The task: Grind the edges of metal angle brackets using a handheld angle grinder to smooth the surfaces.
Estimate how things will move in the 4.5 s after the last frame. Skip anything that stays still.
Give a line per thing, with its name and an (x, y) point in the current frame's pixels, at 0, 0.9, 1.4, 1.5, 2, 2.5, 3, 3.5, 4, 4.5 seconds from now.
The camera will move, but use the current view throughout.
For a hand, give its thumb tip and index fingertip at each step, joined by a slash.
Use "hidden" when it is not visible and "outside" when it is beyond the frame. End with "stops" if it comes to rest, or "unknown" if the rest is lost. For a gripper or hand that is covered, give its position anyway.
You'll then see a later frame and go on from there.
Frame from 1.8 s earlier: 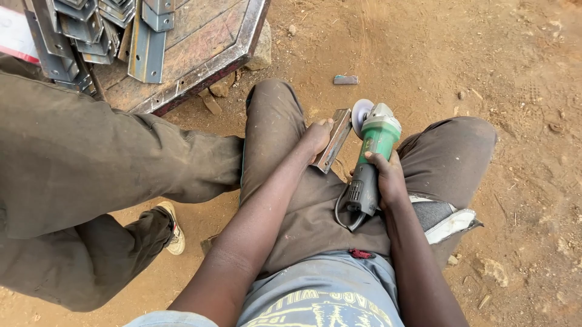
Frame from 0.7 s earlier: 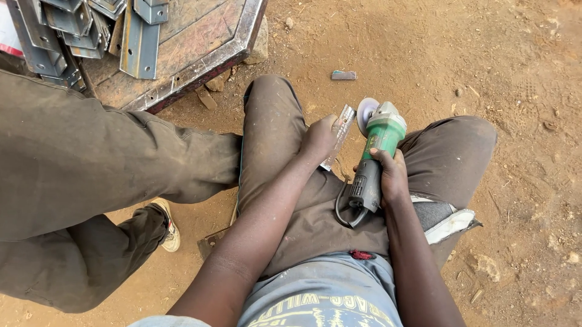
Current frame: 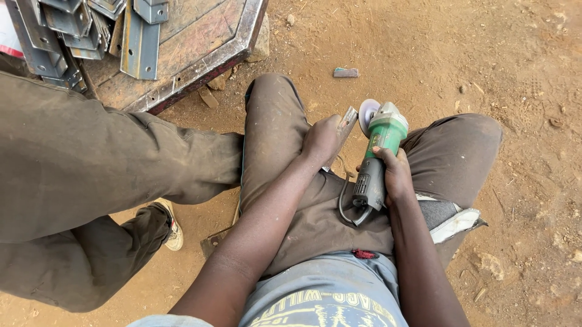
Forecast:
green angle grinder: (380, 151) (388, 153) (384, 157) (378, 156) (369, 156) (369, 157) (362, 160) (366, 159) (381, 154) (382, 153)
steel angle bracket: (341, 134) (341, 126) (323, 119) (323, 118) (320, 126) (320, 129) (318, 123) (310, 109) (302, 107) (307, 114)
left hand: (341, 127)/(338, 130) (335, 111)/(334, 121) (308, 102)/(311, 101) (309, 101)/(312, 101) (312, 106)/(315, 109) (313, 108)/(315, 112) (309, 104)/(312, 108) (304, 89)/(311, 90) (289, 94)/(311, 93) (307, 94)/(313, 108)
right hand: (370, 147)/(381, 148) (381, 146)/(389, 150) (398, 156)/(369, 152) (392, 157)/(360, 151) (383, 157)/(349, 149) (380, 160)/(349, 151) (367, 164)/(352, 160) (370, 161)/(360, 160) (389, 153)/(369, 151) (391, 152)/(370, 151)

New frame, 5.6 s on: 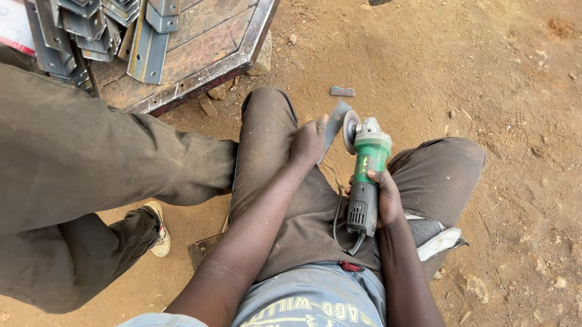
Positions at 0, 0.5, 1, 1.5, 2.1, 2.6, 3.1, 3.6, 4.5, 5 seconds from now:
green angle grinder: (367, 173) (369, 168) (369, 164) (378, 167) (380, 166) (376, 165) (374, 161) (388, 158) stops
steel angle bracket: (333, 129) (338, 122) (338, 129) (336, 122) (331, 123) (335, 134) (337, 141) (340, 143) (341, 133) (328, 112)
left hand: (324, 115)/(326, 127) (330, 116)/(327, 127) (341, 125)/(335, 133) (326, 112)/(328, 126) (319, 108)/(332, 118) (324, 117)/(329, 129) (332, 124)/(332, 136) (332, 128)/(334, 141) (332, 113)/(342, 132) (333, 113)/(323, 110)
right hand: (368, 172)/(362, 170) (363, 169)/(371, 162) (357, 168)/(376, 162) (378, 171)/(373, 168) (383, 169)/(369, 169) (376, 167)/(379, 163) (363, 161)/(375, 157) (385, 159)/(391, 158) (371, 158)/(385, 156) (381, 159)/(391, 159)

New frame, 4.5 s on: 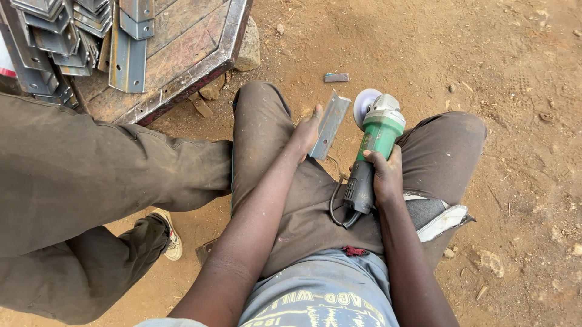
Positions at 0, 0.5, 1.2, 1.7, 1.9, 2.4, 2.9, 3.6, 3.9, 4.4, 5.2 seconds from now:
green angle grinder: (374, 151) (375, 151) (379, 153) (369, 157) (371, 157) (373, 155) (371, 157) (374, 156) (380, 156) (380, 155) (369, 171)
steel angle bracket: (329, 125) (314, 104) (323, 112) (325, 106) (321, 95) (322, 104) (327, 110) (331, 124) (325, 117) (325, 109) (301, 103)
left hand: (317, 106)/(331, 123) (318, 105)/(309, 103) (313, 108)/(307, 105) (310, 103)/(305, 99) (303, 97)/(298, 95) (307, 102)/(300, 99) (313, 107)/(310, 103) (321, 120)/(319, 115) (312, 115)/(305, 111) (308, 109)/(302, 107) (250, 110)/(254, 109)
right hand: (358, 149)/(374, 145) (370, 149)/(380, 147) (376, 151)/(385, 153) (362, 155)/(371, 153) (363, 154)/(372, 154) (364, 152)/(375, 151) (359, 154)/(370, 154) (366, 152)/(379, 150) (371, 150)/(382, 153) (371, 151)/(382, 153) (368, 166)/(363, 170)

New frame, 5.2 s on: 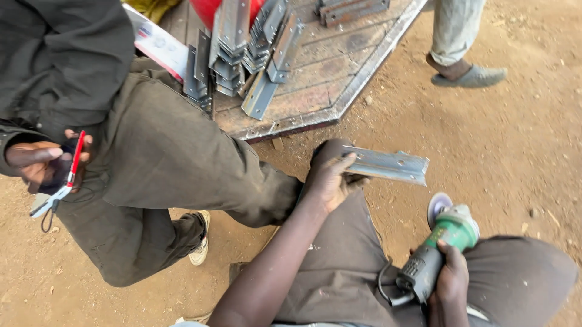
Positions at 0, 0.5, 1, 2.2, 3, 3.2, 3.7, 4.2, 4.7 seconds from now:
steel angle bracket: (386, 165) (231, 18) (248, 35) stops
steel angle bracket: (356, 12) (356, 12) (356, 12) (390, 25) (405, 212) (405, 211) (406, 212) (406, 209) (412, 208)
left hand: (356, 156)/(358, 156) (197, 12)/(163, 3) (345, 55)/(346, 56) (379, 18)/(383, 21) (403, 192)/(402, 204) (402, 190)/(402, 203) (405, 193)/(403, 205) (405, 191)/(403, 202) (407, 189)/(408, 200)
right hand: (441, 244)/(432, 246) (437, 248)/(426, 252) (432, 245)/(432, 249) (446, 241)/(446, 244) (439, 240)/(444, 245) (436, 240)/(442, 244) (433, 238)/(440, 240) (428, 241)/(437, 241) (436, 241)/(444, 243)

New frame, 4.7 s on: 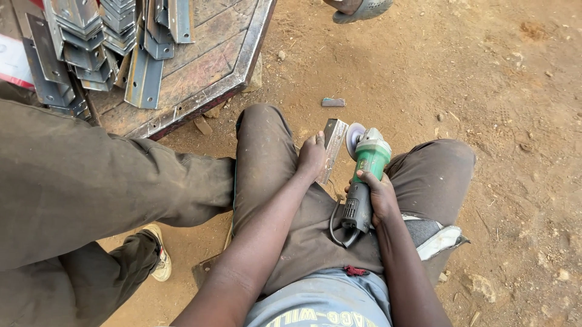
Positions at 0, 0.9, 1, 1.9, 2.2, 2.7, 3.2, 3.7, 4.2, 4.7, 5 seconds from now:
steel angle bracket: (330, 149) (330, 145) (332, 145) (335, 151) (339, 141) (329, 139) (317, 140) (328, 149) (335, 147) (332, 141) (325, 139)
left hand: (320, 133)/(326, 143) (323, 141)/(326, 148) (325, 142)/(327, 149) (328, 148)/(328, 153) (332, 140)/(332, 146) (323, 132)/(327, 140) (305, 122)/(324, 132) (322, 129)/(324, 147) (335, 140)/(332, 141) (318, 128)/(323, 135) (311, 126)/(315, 136)
right hand: (354, 172)/(363, 171) (349, 168)/(365, 170) (346, 169)/(364, 170) (344, 169)/(362, 171) (348, 169)/(363, 172) (355, 171)/(364, 171) (360, 168)/(370, 171) (360, 169)/(370, 171) (357, 170)/(368, 172) (360, 172)/(368, 171) (368, 176)/(357, 179)

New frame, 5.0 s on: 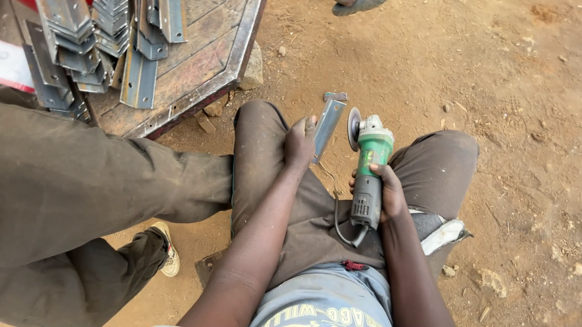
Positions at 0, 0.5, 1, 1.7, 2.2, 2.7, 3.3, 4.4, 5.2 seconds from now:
left hand: (312, 118)/(317, 128) (317, 122)/(313, 136) (319, 124)/(315, 137) (316, 124)/(316, 138) (314, 123)/(315, 138) (317, 114)/(320, 123) (312, 115)/(329, 128) (317, 125)/(323, 139) (319, 129)/(328, 138)
right hand: (370, 166)/(360, 169) (372, 167)/(358, 170) (371, 168)/(357, 173) (358, 172)/(360, 166) (363, 171)/(361, 168) (372, 166)/(357, 172) (372, 167)/(360, 170) (368, 172)/(356, 170) (366, 172)/(362, 165)

